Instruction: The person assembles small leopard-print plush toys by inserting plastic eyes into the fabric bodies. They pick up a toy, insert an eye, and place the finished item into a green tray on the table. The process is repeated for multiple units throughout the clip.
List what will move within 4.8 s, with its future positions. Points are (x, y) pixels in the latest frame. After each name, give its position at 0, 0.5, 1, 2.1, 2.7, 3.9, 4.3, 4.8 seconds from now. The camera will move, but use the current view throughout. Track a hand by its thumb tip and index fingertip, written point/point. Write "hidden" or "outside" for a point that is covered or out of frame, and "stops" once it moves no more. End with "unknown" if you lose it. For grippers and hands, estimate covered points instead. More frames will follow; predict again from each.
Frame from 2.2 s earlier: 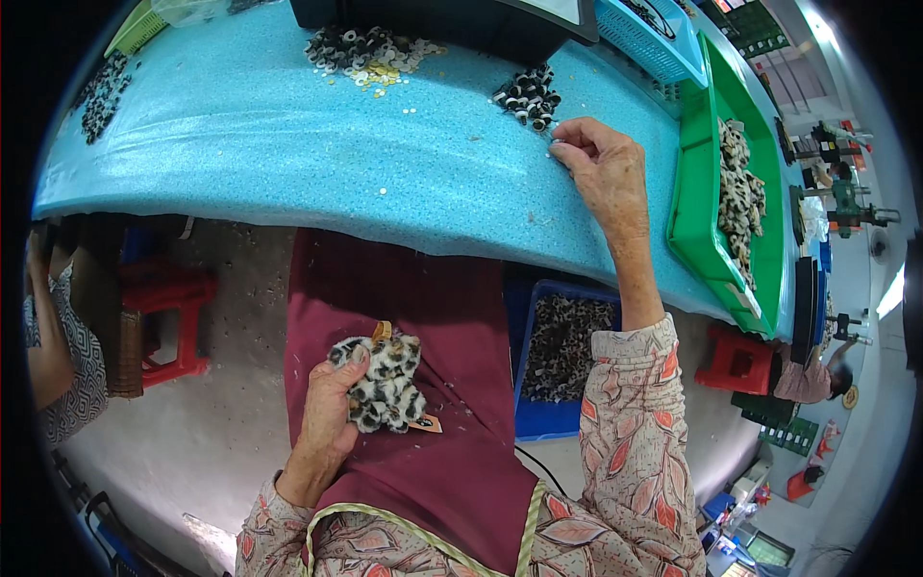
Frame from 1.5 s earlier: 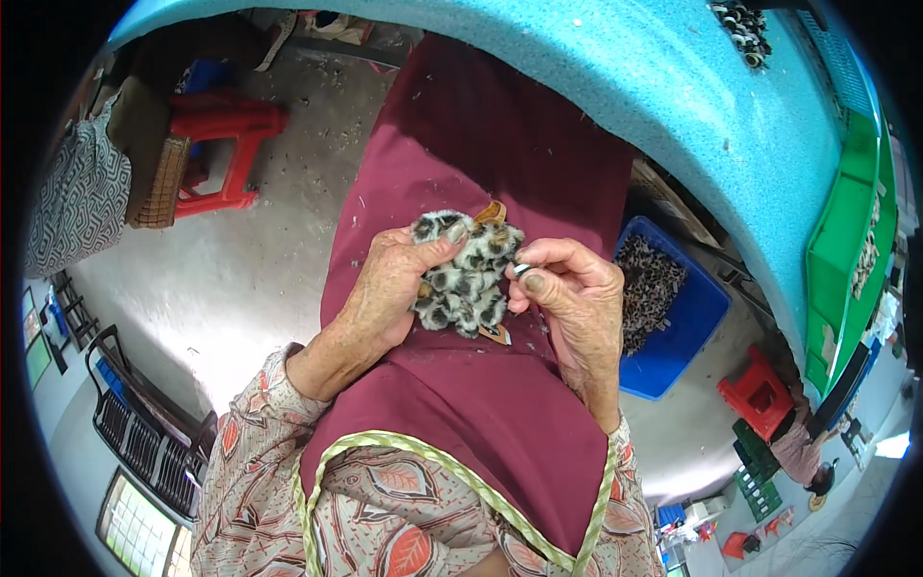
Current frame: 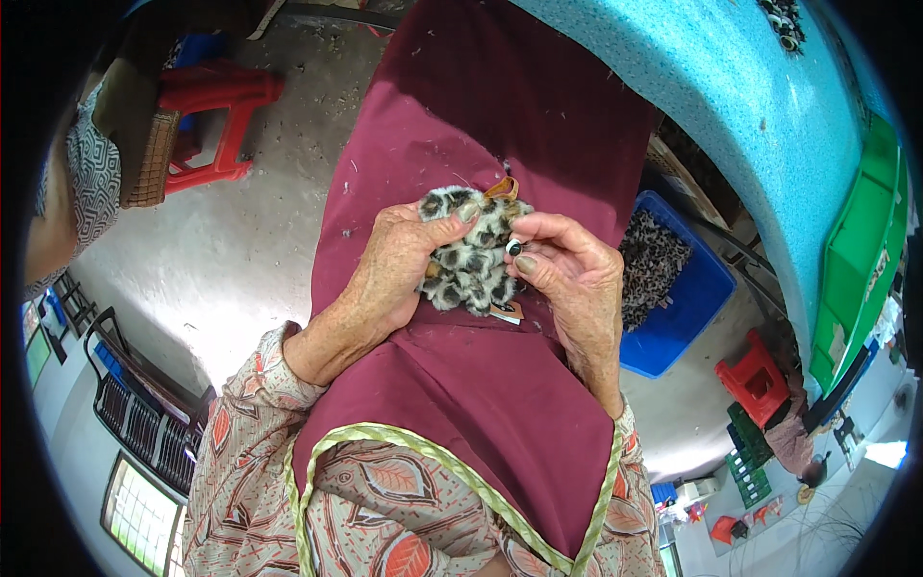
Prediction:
leopard-print plush toy: (470, 251) (468, 258) (470, 263) (487, 307) (433, 356) (465, 344) (453, 333) (469, 352)
black plastic toy eye: (515, 247) (497, 258) (491, 257) hidden hidden hidden hidden hidden
left hand: (469, 214)/(485, 214) (478, 220)/(489, 225) (484, 228)/(495, 232) (498, 322)/(500, 284) (420, 333)/(431, 325) (446, 338)/(467, 317) (438, 325)/(452, 307) (452, 341)/(469, 331)
right hand: (516, 261)/(518, 226) (508, 264)/(512, 213) (508, 261)/(510, 215) (529, 289)/(528, 244) (465, 384)/(464, 384) unknown

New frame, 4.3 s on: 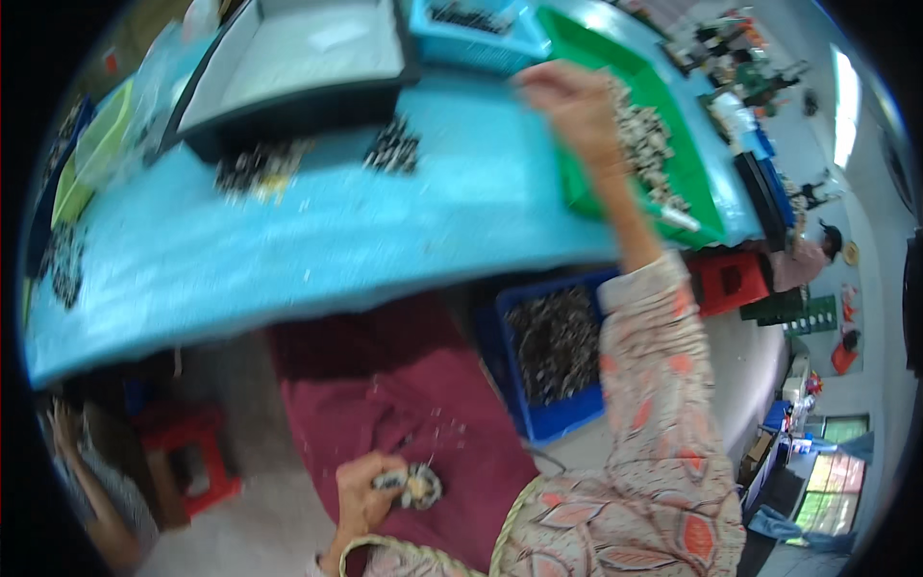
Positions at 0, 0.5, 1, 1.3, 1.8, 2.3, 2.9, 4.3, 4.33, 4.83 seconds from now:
leopard-print plush toy: (415, 485) (429, 487) (408, 445) (392, 430) (410, 451) (416, 475) (436, 488) (436, 484) (435, 485) (426, 494)
handful of translucent plastic washers: hidden hidden hidden hidden (280, 103) (302, 163) (388, 400) stops
translucent plastic washer: hidden hidden hidden hidden hidden hidden hidden (397, 376) (397, 376) (397, 458)
left hand: (404, 486)/(401, 471) (415, 488)/(417, 476) (395, 448)/(401, 437) (389, 437)/(392, 428) (398, 456)/(405, 443) (411, 475)/(409, 465) (430, 490)/(424, 480) (426, 485)/(422, 474) (425, 486)/(422, 475) (411, 504)/(412, 492)
right hand: (521, 96)/(517, 87) (580, 78)/(574, 70) (322, 62)/(326, 54) (258, 123)/(257, 109) (279, 109)/(287, 109) (302, 154)/(292, 167) (399, 401)/(389, 388) (413, 373)/(404, 371) (413, 372)/(405, 372) (398, 455)/(396, 452)

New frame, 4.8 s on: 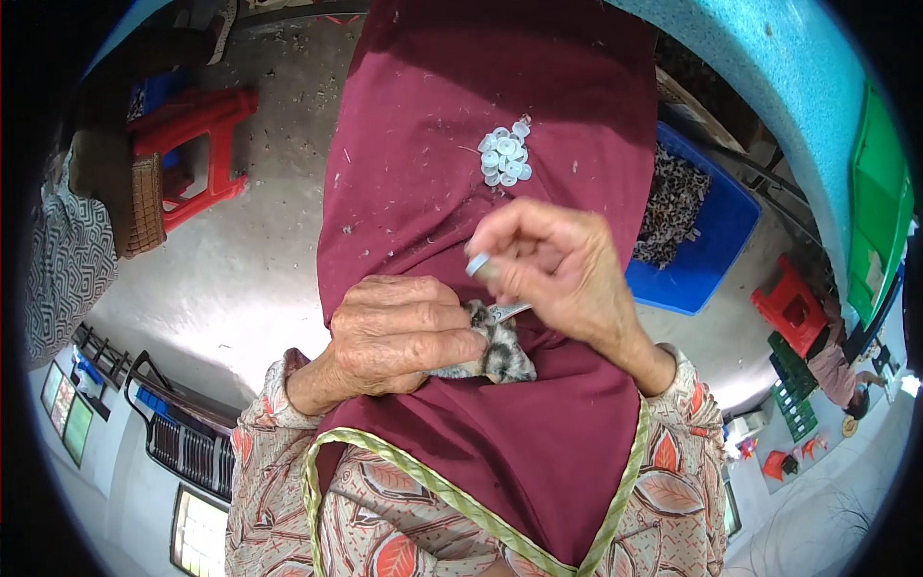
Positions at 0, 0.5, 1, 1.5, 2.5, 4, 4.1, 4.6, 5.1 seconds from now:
leopard-print plush toy: (493, 349) (485, 341) (489, 330) (469, 310) (480, 290) (480, 248) (481, 245) (492, 242) (492, 246)
translucent plastic washer: (477, 264) (468, 298) (470, 291) hidden hidden hidden hidden hidden hidden
left hand: (460, 350)/(475, 339) (472, 342)/(472, 324) (469, 321)/(471, 300) (461, 304)/(472, 261) (474, 290)/(463, 260) (470, 219)/(486, 201) (478, 246)/(492, 208) (504, 249)/(510, 209) (504, 244)/(513, 207)
right hand: (482, 261)/(481, 253) (485, 298)/(469, 288) (487, 298)/(473, 282) (484, 290)/(491, 269) (472, 307)/(496, 258) (506, 205)/(499, 206) (512, 200)/(503, 196) (581, 183)/(543, 198) (542, 171)/(528, 191)

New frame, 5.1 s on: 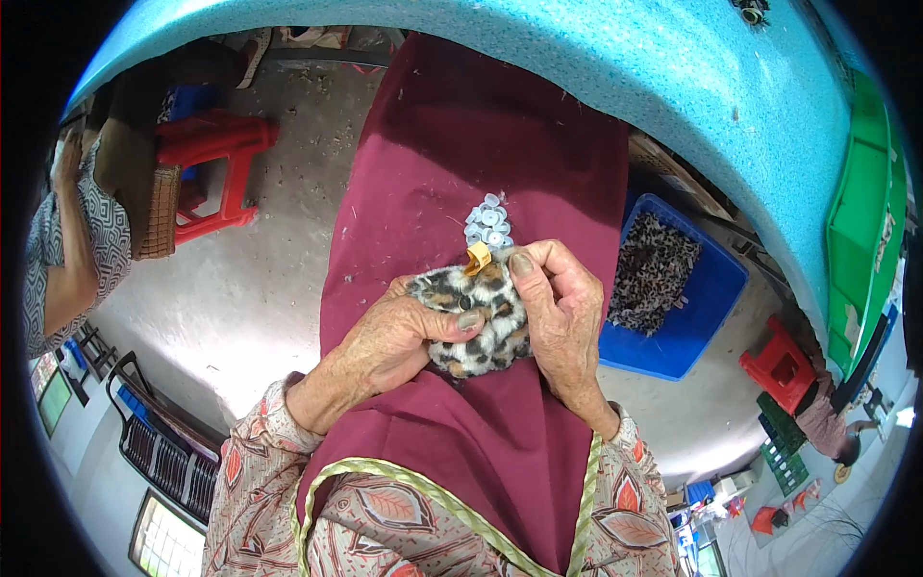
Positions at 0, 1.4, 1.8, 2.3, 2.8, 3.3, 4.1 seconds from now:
leopard-print plush toy: (473, 316) (470, 319) (470, 322) (466, 324) (458, 298) (460, 293) (461, 284)
black plastic toy eye: (464, 301) (465, 313) (470, 311) (464, 319) (444, 287) (458, 285) (455, 273)
black plastic toy eye: hidden hidden hidden hidden hidden (737, 21) (517, 289)
left hand: (482, 315)/(495, 281) (484, 334)/(493, 290) (487, 326)/(493, 287) (489, 338)/(496, 296) (470, 304)/(479, 270) (458, 293)/(468, 260) (469, 288)/(477, 256)
right hand: (520, 252)/(508, 268) (499, 270)/(501, 250) (517, 269)/(512, 286) (518, 272)/(512, 295) (661, 200)/(665, 192) (732, 33)/(742, 16) (524, 293)/(525, 264)

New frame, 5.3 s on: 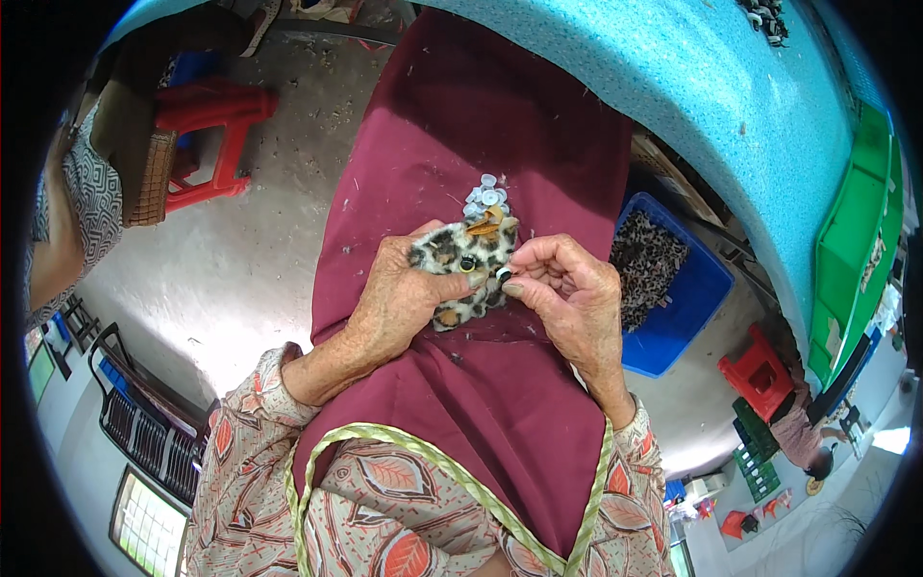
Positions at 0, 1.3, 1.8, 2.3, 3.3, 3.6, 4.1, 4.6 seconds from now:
leopard-print plush toy: (466, 271) (467, 280) (468, 278) (472, 280) (465, 281) (467, 281) (466, 304) (436, 365)
black plastic toy eye: (467, 264) (459, 266) (454, 262) (462, 266) (464, 292) (464, 293) hidden hidden
black plastic toy eye: (505, 276) (515, 280) (518, 282) (509, 288) (488, 298) hidden hidden hidden
left hand: (473, 278)/(479, 252) (476, 278)/(489, 247) (476, 273)/(488, 249) (485, 278)/(492, 253) (482, 317)/(493, 265) (490, 314)/(480, 285) (481, 328)/(480, 293) (438, 370)/(438, 348)
right hand: (512, 283)/(517, 259) (518, 291)/(523, 266) (517, 294)/(521, 264) (511, 299)/(517, 275) (503, 300)/(499, 286) (509, 301)/(500, 292) (498, 294)/(495, 281) (469, 372)/(478, 376)

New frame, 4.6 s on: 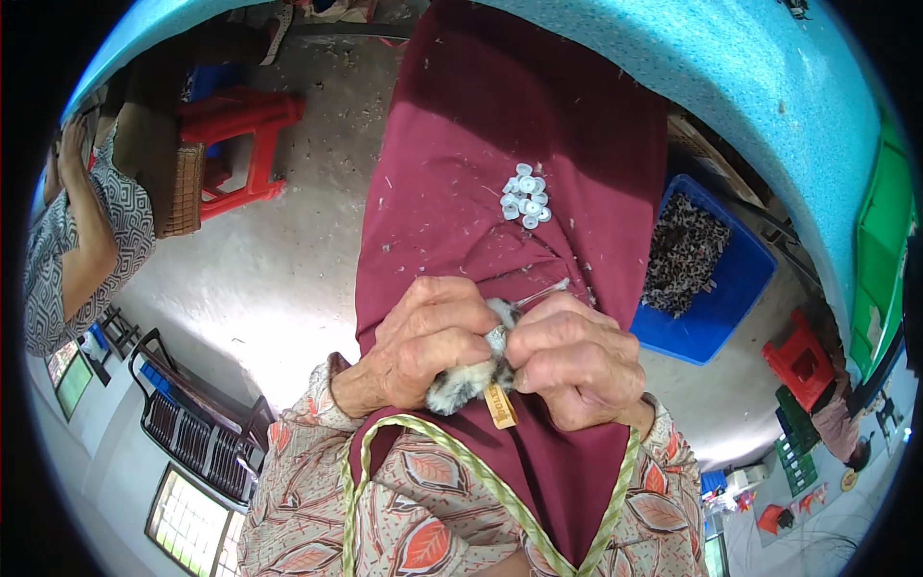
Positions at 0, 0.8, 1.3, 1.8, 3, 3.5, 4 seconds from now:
leopard-print plush toy: (480, 361) (478, 362) (477, 325) (493, 316) (457, 323) (459, 331) (468, 322)
translucent plastic washer: hidden hidden hidden hidden (529, 157) (480, 271) (479, 274)
left hand: (483, 364)/(482, 343) (480, 372)/(485, 346) (479, 299)/(495, 284) (489, 288)/(505, 284) (470, 312)/(457, 298) (474, 336)/(466, 324) (475, 318)/(474, 307)
right hand: (514, 367)/(523, 371) (508, 356)/(531, 358) (510, 308)/(524, 298) (727, 169)/(724, 167) (531, 162)/(529, 148) (487, 276)/(473, 262) (489, 277)/(468, 268)

